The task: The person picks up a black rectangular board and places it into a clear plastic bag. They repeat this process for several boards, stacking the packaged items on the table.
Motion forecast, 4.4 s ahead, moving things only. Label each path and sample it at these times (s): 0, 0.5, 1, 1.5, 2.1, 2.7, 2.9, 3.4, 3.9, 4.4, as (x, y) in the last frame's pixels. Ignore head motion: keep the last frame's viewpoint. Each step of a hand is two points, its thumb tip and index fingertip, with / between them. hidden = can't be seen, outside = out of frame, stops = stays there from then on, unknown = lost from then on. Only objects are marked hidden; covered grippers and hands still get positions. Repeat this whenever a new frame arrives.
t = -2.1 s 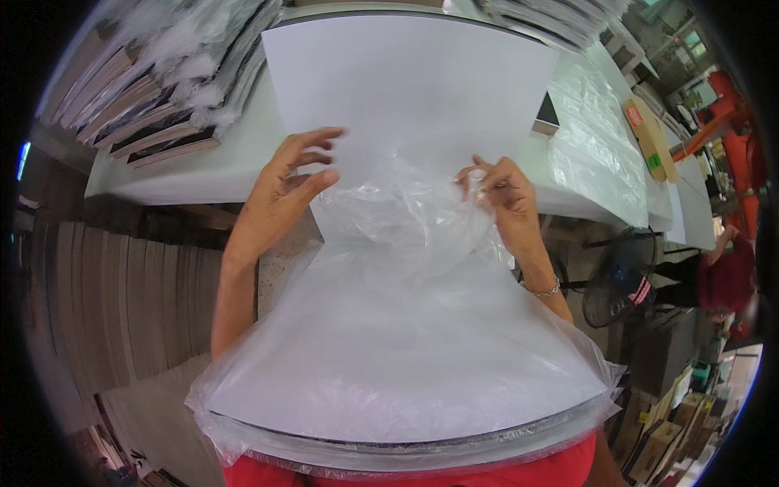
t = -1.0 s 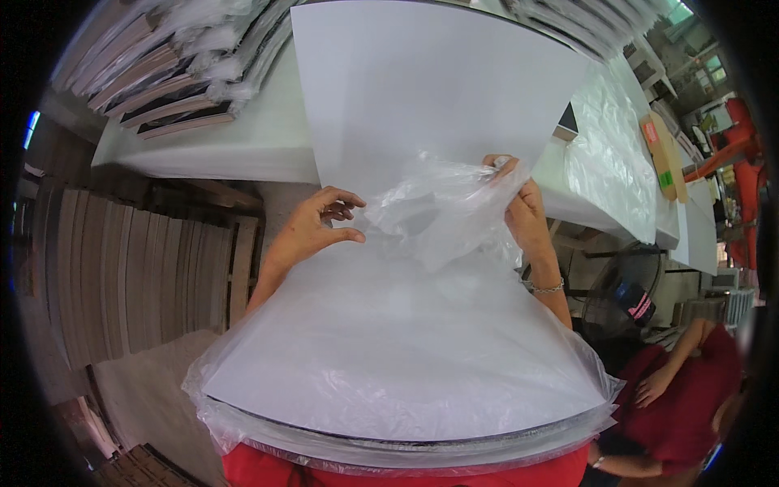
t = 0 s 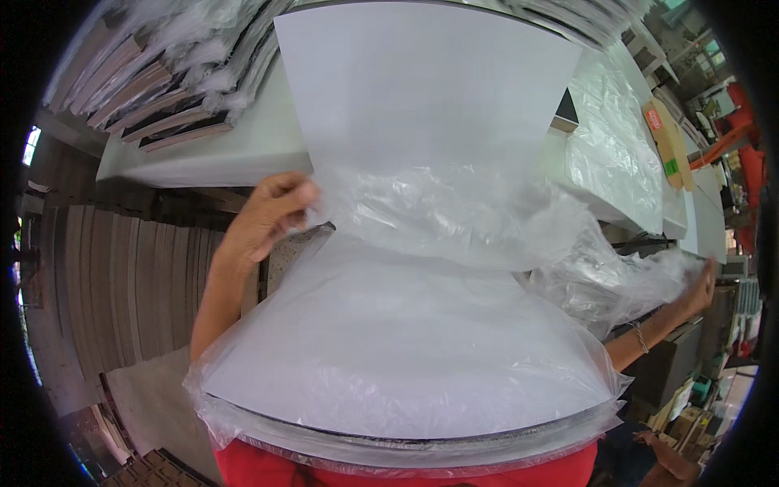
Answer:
white-faced board with black back: (420, 116) (420, 116) (420, 116) (420, 116) (420, 116) (420, 116) (420, 116) (412, 118) (435, 133) (454, 159)
clear plastic bag: (456, 222) (476, 235) (460, 211) (458, 213) (370, 207) (404, 184) (425, 87) (416, 35) (510, 76) (507, 126)
clear plastic bag: hidden hidden hidden hidden hidden hidden (504, 199) (515, 169) (545, 173) (556, 190)
left hand: (313, 186)/(314, 189) (442, 250)/(430, 234) (395, 156)/(383, 117) (319, 176)/(353, 197) (221, 154)/(249, 136) (236, 155)/(246, 133) (267, 95)/(260, 57) (231, 75)/(247, 33) (199, 87)/(219, 53) (205, 110)/(241, 81)
right hand: (706, 260)/(706, 257) (447, 241)/(445, 221) (486, 203)/(491, 199) (565, 201)/(551, 187) (516, 211)/(508, 194) (558, 198)/(552, 189) (589, 141)/(591, 120) (616, 107)/(609, 60) (631, 102)/(615, 79) (615, 116)/(609, 109)

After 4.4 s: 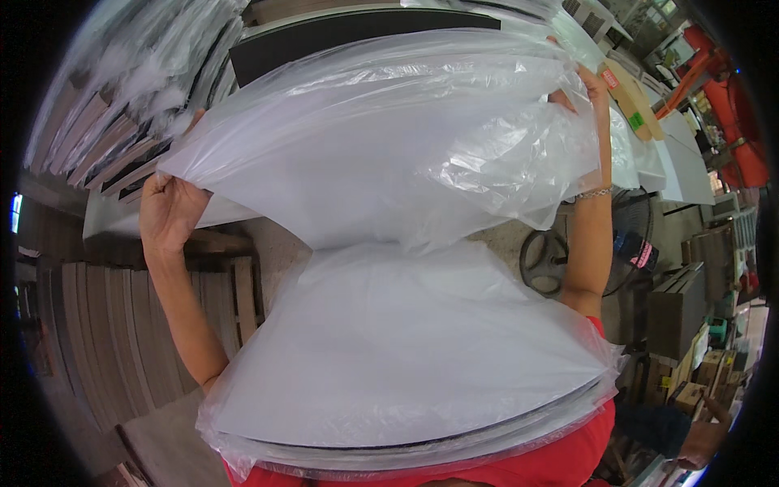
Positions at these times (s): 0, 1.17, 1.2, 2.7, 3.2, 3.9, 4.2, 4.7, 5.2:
white-faced board with black back: (377, 152) (392, 343) stops
clear plastic bag: (371, 103) (398, 351) stops
clear plastic bag: (511, 164) (556, 150) (537, 157) (393, 227) (382, 194) (324, 212) (425, 215) (381, 208) (380, 106)
left hand: (170, 156)/(197, 124) (370, 187)/(380, 154) (388, 187)/(399, 148) (385, 203)/(379, 202) (306, 146)/(282, 123) (288, 151)/(304, 156) (254, 137)/(279, 132) (223, 199)/(248, 171) (238, 140)/(231, 120)
right hand: (554, 77)/(547, 72) (621, 85)/(541, 53) (602, 83)/(505, 47) (414, 212)/(399, 160) (456, 183)/(454, 176) (497, 254)/(465, 247) (496, 148)/(469, 123) (493, 176)/(472, 143) (540, 112)/(536, 98)

